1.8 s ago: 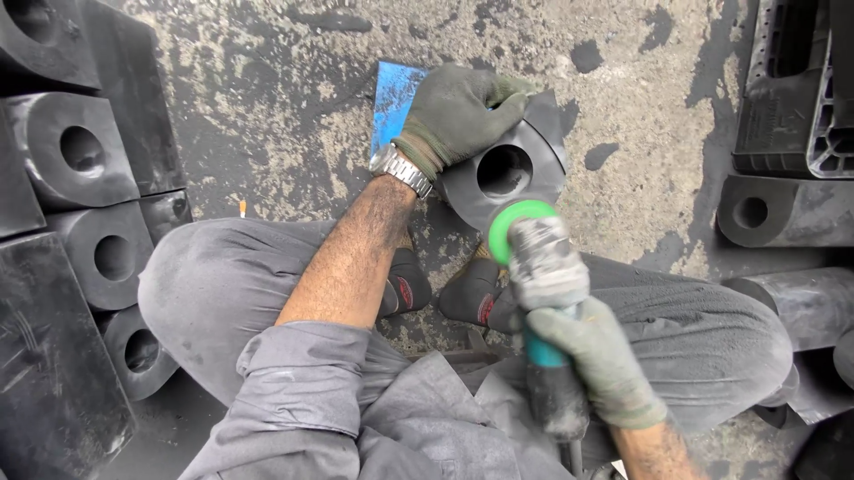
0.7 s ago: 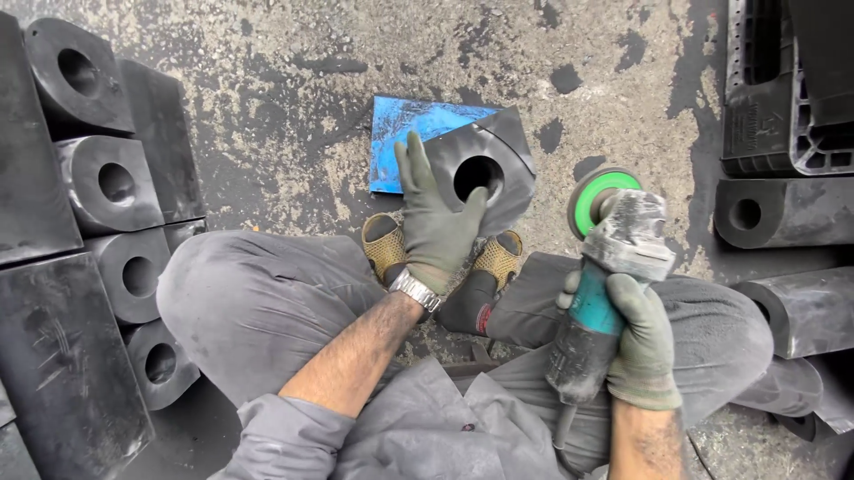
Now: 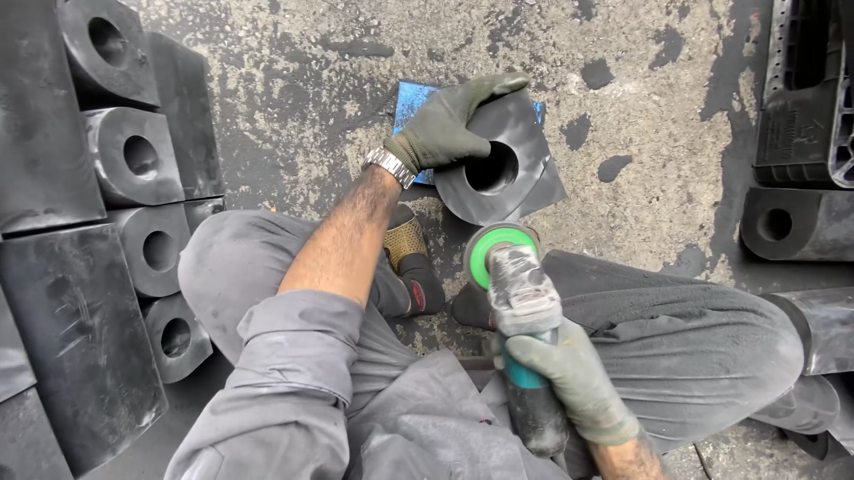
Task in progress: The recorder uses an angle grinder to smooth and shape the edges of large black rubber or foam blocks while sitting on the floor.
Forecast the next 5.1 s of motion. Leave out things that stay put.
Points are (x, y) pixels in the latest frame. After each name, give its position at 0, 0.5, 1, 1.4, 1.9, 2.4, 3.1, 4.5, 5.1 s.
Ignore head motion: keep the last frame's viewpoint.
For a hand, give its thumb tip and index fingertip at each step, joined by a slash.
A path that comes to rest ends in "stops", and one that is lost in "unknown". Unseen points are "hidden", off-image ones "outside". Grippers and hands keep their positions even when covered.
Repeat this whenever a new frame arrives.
teal angle grinder with green disc: (526, 327) (556, 299) (499, 276) (503, 266) (500, 272) (511, 284) (509, 269) (565, 297) (552, 291)
left hand: (499, 152)/(513, 70) (497, 116)/(511, 80) (498, 104)/(514, 87) (497, 103)/(515, 86) (497, 103)/(512, 88) (501, 100)/(517, 83) (494, 96)/(511, 88) (470, 144)/(471, 91) (463, 146)/(481, 93)
right hand: (514, 339)/(503, 328) (544, 305)/(531, 297) (482, 281)/(480, 276) (488, 271)/(487, 265) (481, 274)/(481, 271) (497, 287)/(493, 281) (489, 275)/(488, 271) (562, 296)/(545, 285) (544, 292)/(529, 285)

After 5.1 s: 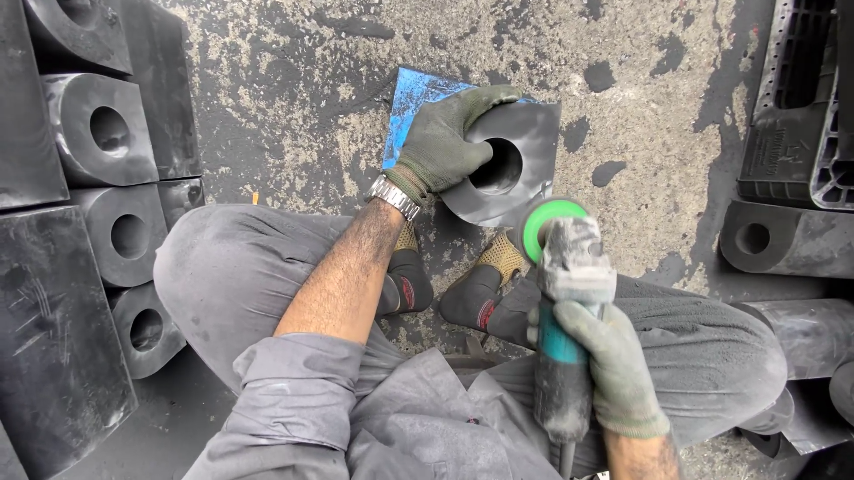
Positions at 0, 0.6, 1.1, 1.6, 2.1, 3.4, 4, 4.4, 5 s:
teal angle grinder with green disc: (570, 307) (553, 318) (544, 312) (524, 316) (527, 318) (622, 317) (570, 297) (564, 300) (575, 298)
black rubber block with hole: (498, 163) (497, 165) (497, 164) (493, 164) (493, 164) (492, 169) (472, 164) stops
left hand: (485, 147)/(509, 91) (488, 150)/(508, 95) (485, 149)/(507, 93) (483, 150)/(503, 92) (486, 149)/(503, 93) (489, 130)/(485, 82) (559, 387)/(542, 349) (548, 369)/(542, 350) (554, 365)/(538, 360)
right hand: (563, 309)/(543, 298) (543, 321)/(530, 308) (533, 315)/(523, 304) (515, 317)/(507, 305) (518, 321)/(508, 312) (636, 317)/(607, 287) (572, 303)/(561, 277) (558, 308)/(558, 288) (564, 307)/(562, 288)

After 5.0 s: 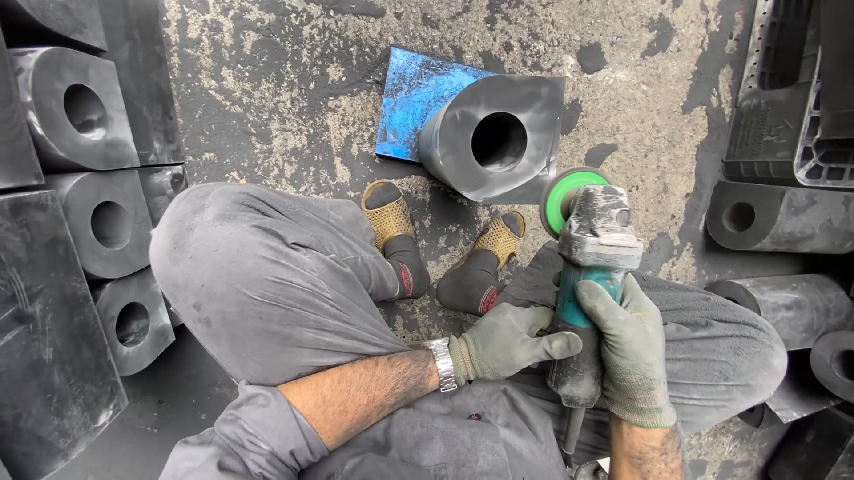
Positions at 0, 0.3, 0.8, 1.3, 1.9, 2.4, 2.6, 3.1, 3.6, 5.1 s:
teal angle grinder with green disc: (591, 277) (578, 285) (579, 276) (564, 279) (560, 282) (572, 283) (554, 289) (566, 276) (581, 278) (561, 293)
left hand: (574, 344)/(552, 342) (567, 353)/(546, 350) (564, 347)/(549, 341) (556, 354)/(547, 340) (555, 357)/(540, 350) (561, 355)/(546, 351) (553, 363)/(537, 356) (560, 346)/(545, 342) (562, 343)/(549, 341) (549, 358)/(534, 353)
right hand: (583, 286)/(577, 268) (568, 294)/(566, 275) (569, 289)/(567, 271) (556, 289)/(557, 266) (550, 300)/(551, 276) (558, 301)/(559, 282) (549, 303)/(550, 279) (560, 288)/(559, 275) (571, 288)/(569, 274) (554, 303)/(554, 287)

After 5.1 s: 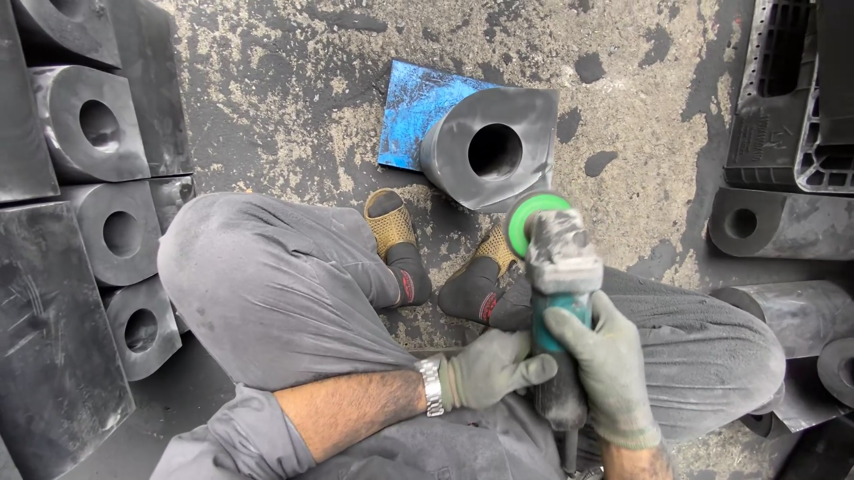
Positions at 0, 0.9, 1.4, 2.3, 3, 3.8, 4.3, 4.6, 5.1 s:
teal angle grinder with green disc: (560, 300) (551, 296) (560, 309) (576, 290) (566, 298) (574, 281) (568, 288) (561, 292) (570, 296)
left hand: (548, 365)/(535, 360) (547, 367)/(538, 357) (554, 376)/(539, 375) (559, 355)/(551, 347) (553, 364)/(539, 358) (556, 345)/(550, 339) (550, 352)/(545, 343) (550, 357)/(539, 354) (557, 363)/(545, 360)
right hand: (554, 311)/(554, 294) (548, 310)/(551, 288) (555, 321)/(555, 303) (572, 302)/(568, 286) (559, 309)/(559, 292) (565, 295)/(563, 283) (558, 299)/(560, 281) (548, 309)/(551, 289) (558, 310)/(559, 288)

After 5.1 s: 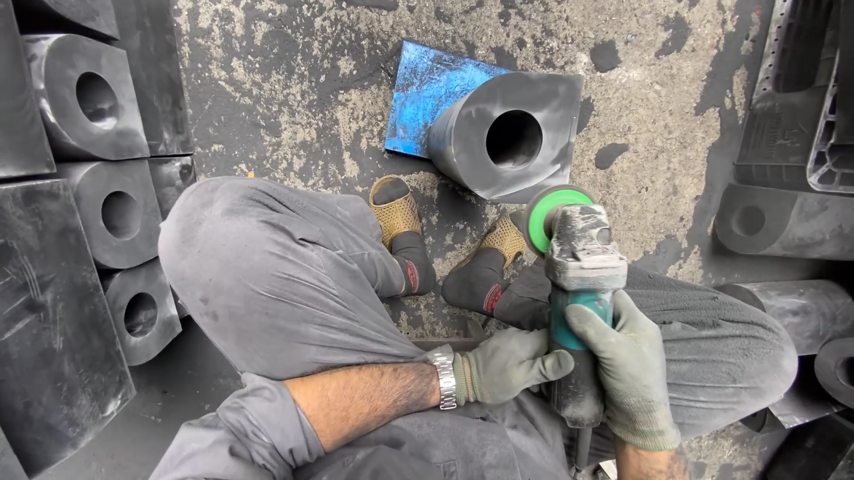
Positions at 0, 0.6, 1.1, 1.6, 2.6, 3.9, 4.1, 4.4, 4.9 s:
teal angle grinder with green disc: (582, 295) (550, 286) (545, 276) (540, 263) (551, 265) (567, 276) (591, 248) (570, 296) (562, 308)
left hand: (566, 362)/(552, 358) (549, 355)/(539, 350) (546, 345)/(540, 343) (541, 337)/(536, 331) (547, 336)/(541, 330) (554, 342)/(549, 339) (567, 308)/(562, 309) (559, 359)/(553, 353) (555, 372)/(538, 370)
right hand: (571, 308)/(570, 286) (544, 299)/(547, 274) (538, 293)/(540, 269) (533, 282)/(535, 253) (544, 284)/(544, 261) (557, 291)/(557, 276) (582, 259)/(579, 246) (563, 309)/(562, 289) (555, 322)/(557, 299)

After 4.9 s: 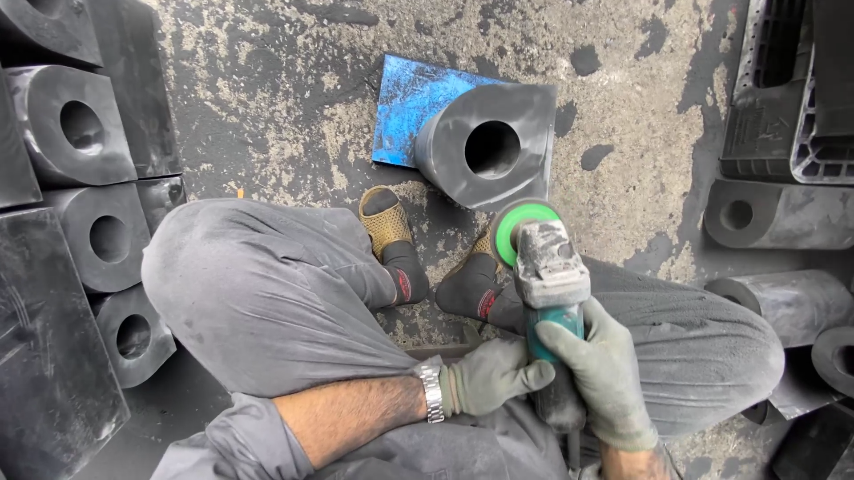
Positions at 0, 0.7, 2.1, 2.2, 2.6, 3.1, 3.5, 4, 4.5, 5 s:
teal angle grinder with green disc: (552, 309) (569, 297) (566, 299) (575, 293) (566, 302) (612, 324) (581, 292) (577, 278) (585, 267) (566, 284)
left hand: (548, 373)/(533, 371) (556, 360)/(544, 358) (558, 360)/(541, 360) (559, 359)/(539, 359) (554, 367)/(534, 363) (589, 413)/(566, 367) (575, 359)/(548, 352) (569, 334)/(543, 342) (574, 325)/(546, 341) (559, 341)/(537, 354)
right hand: (546, 324)/(548, 300) (562, 306)/(563, 288) (554, 316)/(553, 293) (565, 310)/(564, 284) (556, 315)/(556, 290) (628, 329)/(599, 303) (587, 291)/(571, 279) (577, 273)/(564, 261) (588, 263)/(576, 251) (566, 280)/(558, 264)

